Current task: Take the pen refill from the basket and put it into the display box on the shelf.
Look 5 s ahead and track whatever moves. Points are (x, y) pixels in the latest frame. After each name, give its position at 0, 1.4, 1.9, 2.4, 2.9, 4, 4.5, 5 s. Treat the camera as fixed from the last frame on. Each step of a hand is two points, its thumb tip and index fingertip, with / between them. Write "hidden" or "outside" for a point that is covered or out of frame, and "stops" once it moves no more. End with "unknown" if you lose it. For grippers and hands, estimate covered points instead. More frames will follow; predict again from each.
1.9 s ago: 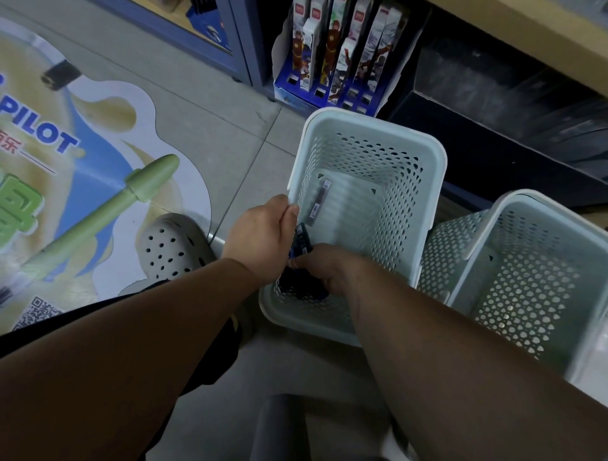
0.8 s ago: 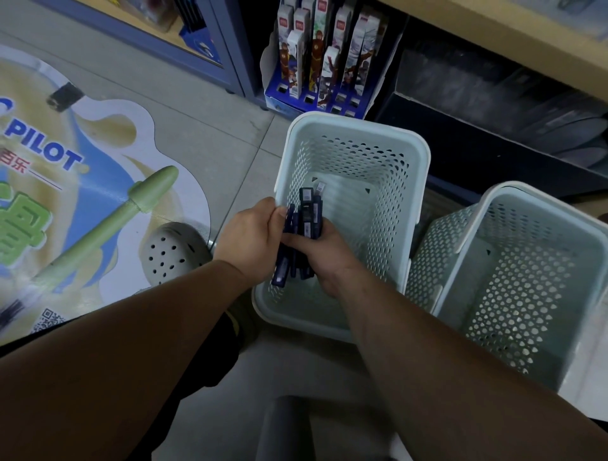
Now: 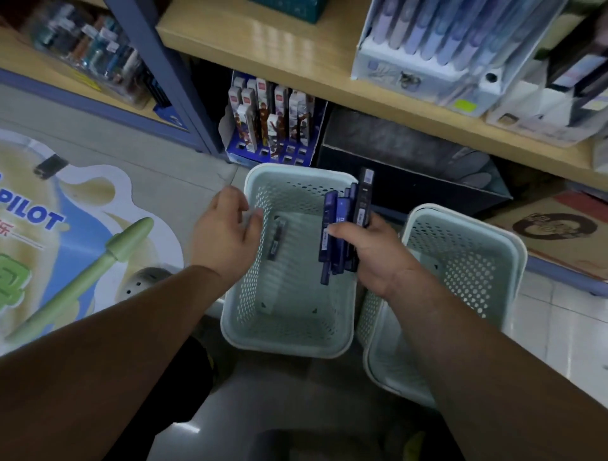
bunch of blue and black refill cases: (346, 226) (517, 242) outside outside outside outside outside outside
white translucent refill case: (276, 238) (344, 238) (599, 247) outside outside outside outside outside
left hand: (255, 209)/(243, 212) (338, 233)/(345, 241) (566, 228)/(595, 161) outside outside outside outside outside
right hand: (324, 230)/(324, 216) (482, 239)/(489, 220) outside outside outside outside outside outside

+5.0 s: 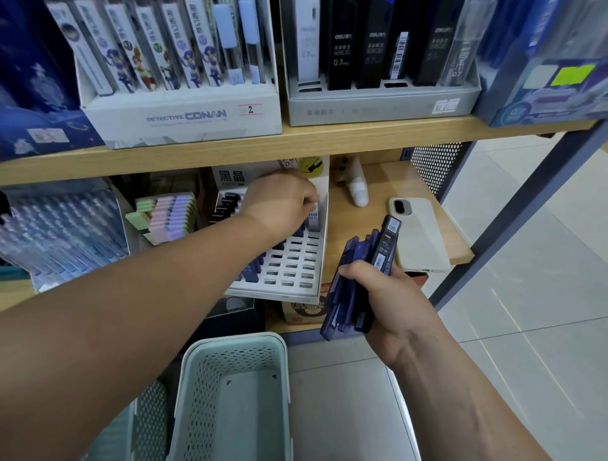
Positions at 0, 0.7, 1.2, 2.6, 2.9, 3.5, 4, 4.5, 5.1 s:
bunch of blue and black refill cases: (361, 278) (326, 293) (325, 294) (355, 276) (344, 279) (330, 284) (335, 281) (339, 289) (358, 280)
white slotted display box: (280, 242) (270, 236) stops
blue refill case: hidden hidden (290, 287) hidden (295, 234) (295, 234) (295, 234) (295, 234) hidden
blue refill case: hidden hidden hidden hidden (315, 307) (294, 315) (297, 295) (294, 312) (291, 230)
left hand: (314, 200)/(314, 200) (314, 271)/(314, 261) (292, 273)/(308, 258) (320, 233)/(314, 233) (313, 302)/(313, 297) (300, 313)/(303, 279) (300, 299)/(311, 281) (306, 292)/(311, 265) (292, 222)/(287, 213)
right hand: (340, 270)/(342, 260) (302, 292)/(300, 275) (300, 285)/(298, 267) (330, 263)/(337, 258) (323, 272)/(327, 263) (302, 284)/(305, 269) (308, 282)/(312, 266) (311, 290)/(316, 276) (331, 273)/(339, 265)

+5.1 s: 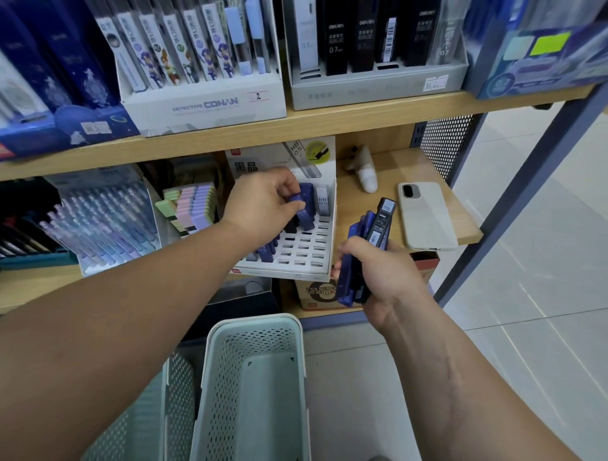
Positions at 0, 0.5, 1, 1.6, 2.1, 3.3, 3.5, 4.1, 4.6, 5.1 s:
bunch of blue and black refill cases: (363, 253) (368, 252) (363, 251) (324, 270) (361, 260) (365, 252) (361, 249) (327, 261) (340, 261) (335, 266)
blue refill case: hidden hidden hidden (311, 278) (286, 237) (304, 224) stops
blue refill case: hidden hidden hidden hidden hidden hidden hidden (310, 275) (303, 287) (292, 288)
left hand: (302, 204)/(297, 196) (300, 207)/(296, 203) (296, 209)/(300, 204) (312, 256)/(309, 258) (271, 223)/(267, 220) (300, 215)/(300, 213) (305, 217)/(302, 208) (286, 248)/(300, 242) (304, 303)/(303, 265) (302, 276)/(306, 251)
right hand: (337, 247)/(345, 240) (341, 246)/(349, 239) (335, 246)/(345, 240) (292, 270)/(296, 255) (330, 248)/(340, 248) (337, 239)/(344, 239) (331, 238)/(335, 237) (297, 258)/(295, 249) (308, 256)/(306, 246) (301, 264)/(307, 256)

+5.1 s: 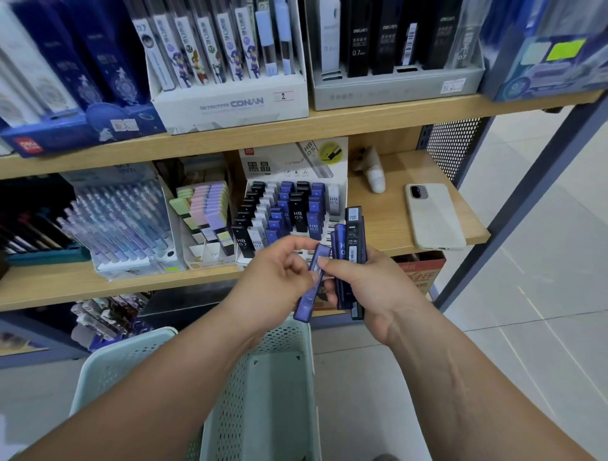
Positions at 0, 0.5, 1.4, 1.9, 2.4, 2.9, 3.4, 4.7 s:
bunch of blue and black refill cases: (350, 263) (360, 256) (378, 253) (387, 248) (375, 247) (333, 272) (338, 272) (381, 251)
blue refill case: (312, 283) (312, 237) (307, 249) (315, 228) (314, 226) (314, 226) (314, 226) hidden
blue refill case: hidden hidden hidden hidden hidden (322, 284) (309, 281) (311, 238)
left hand: (317, 273)/(322, 248) (307, 237)/(296, 222) (304, 241)/(314, 217) (303, 222)/(302, 213) (309, 221)/(311, 208) (311, 255)/(318, 250) (287, 261)/(289, 251) (302, 227)/(313, 222)
right hand: (317, 261)/(322, 253) (330, 244)/(331, 239) (344, 242)/(347, 242) (356, 237)/(363, 239) (344, 234)/(348, 239) (300, 272)/(301, 267) (305, 278)/(305, 264) (347, 241)/(351, 240)

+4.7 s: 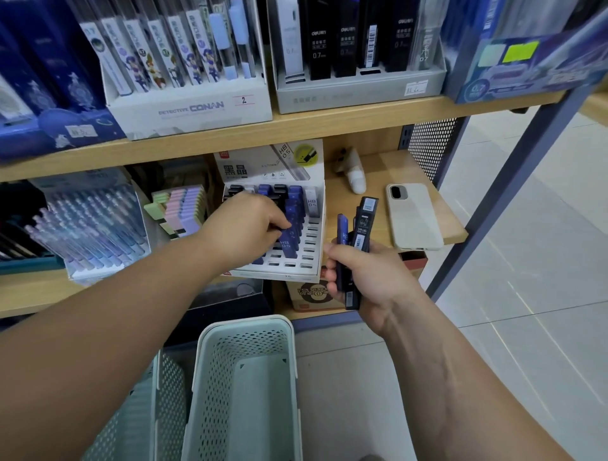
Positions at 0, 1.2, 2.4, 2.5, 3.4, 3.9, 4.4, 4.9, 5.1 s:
bunch of blue and black refill cases: (353, 254) (359, 259) (318, 273) (317, 277) (320, 271) (319, 279) (338, 272) stops
blue refill case: (342, 242) (281, 243) hidden hidden (278, 250) stops
black refill case: hidden hidden (298, 264) (294, 269) (261, 244) (272, 244) (265, 217) (270, 225) (272, 228)
left hand: (278, 231)/(289, 225) (272, 234)/(278, 225) (299, 232)/(303, 236) (300, 233)/(306, 236) (242, 216)/(241, 218) (250, 223)/(246, 210) (258, 201)/(260, 196) (265, 210)/(268, 203) (269, 216)/(273, 209)
right hand: (320, 244)/(325, 243) (328, 260)/(332, 261) (285, 283)/(276, 276) (283, 290)/(273, 284) (285, 260)/(296, 267) (291, 254)/(291, 275) (312, 247)/(308, 267) stops

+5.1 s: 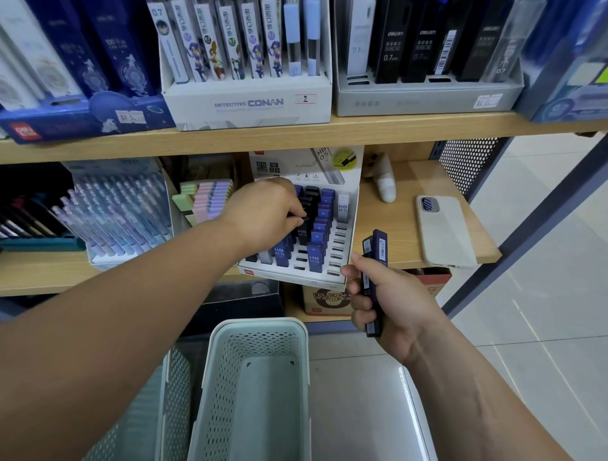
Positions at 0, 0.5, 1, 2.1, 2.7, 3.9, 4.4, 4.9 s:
bunch of blue and black refill cases: (374, 282) (338, 291) (331, 296) (348, 264) (388, 259) (386, 262) (370, 264) (346, 271)
black refill case: hidden (330, 280) (323, 310) (311, 290) (284, 235) (298, 231) stops
black refill case: hidden hidden hidden (339, 258) (381, 254) (379, 257) (363, 260) (311, 279)
left hand: (300, 219)/(304, 212) (327, 266)/(324, 275) (325, 279)/(309, 286) (308, 296)/(305, 295) (281, 220)/(280, 204) (297, 222)/(298, 214) (301, 217)/(305, 207) (290, 254)/(296, 242)
right hand: (347, 256)/(341, 272) (305, 288)/(304, 290) (295, 302)/(292, 302) (317, 269)/(309, 275) (359, 248)/(349, 257) (356, 253)/(345, 261) (341, 266)/(331, 267) (312, 281)/(309, 285)

